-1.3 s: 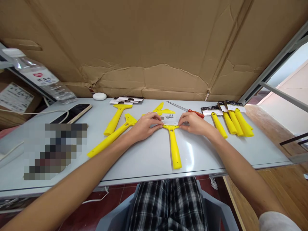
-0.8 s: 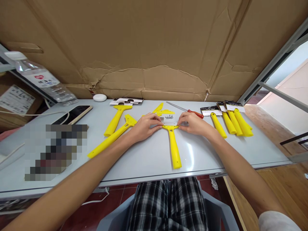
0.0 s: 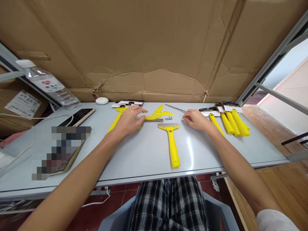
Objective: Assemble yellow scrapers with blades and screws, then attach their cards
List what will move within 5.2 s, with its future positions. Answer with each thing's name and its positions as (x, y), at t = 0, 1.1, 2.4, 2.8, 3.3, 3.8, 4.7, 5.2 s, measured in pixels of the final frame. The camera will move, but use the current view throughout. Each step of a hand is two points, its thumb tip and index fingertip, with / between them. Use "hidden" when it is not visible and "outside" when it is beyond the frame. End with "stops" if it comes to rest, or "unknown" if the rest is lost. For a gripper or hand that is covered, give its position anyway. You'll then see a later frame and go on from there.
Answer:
yellow scraper cover plate: (153, 117) (153, 112) (167, 121) (168, 124) (169, 125) stops
left hand: (145, 115)/(147, 113) (147, 115)/(149, 107) (160, 123)/(161, 120) (160, 123)/(162, 121) (160, 125)/(162, 124) (161, 126)/(163, 125) (161, 126)/(162, 128) (156, 121)/(158, 121)
right hand: (186, 119)/(183, 121) (184, 117)/(181, 118) (174, 121)/(174, 121) (178, 124)/(176, 124) (180, 124)/(176, 125) (182, 125)/(176, 126) (178, 127)/(174, 129) (186, 121)/(180, 118)

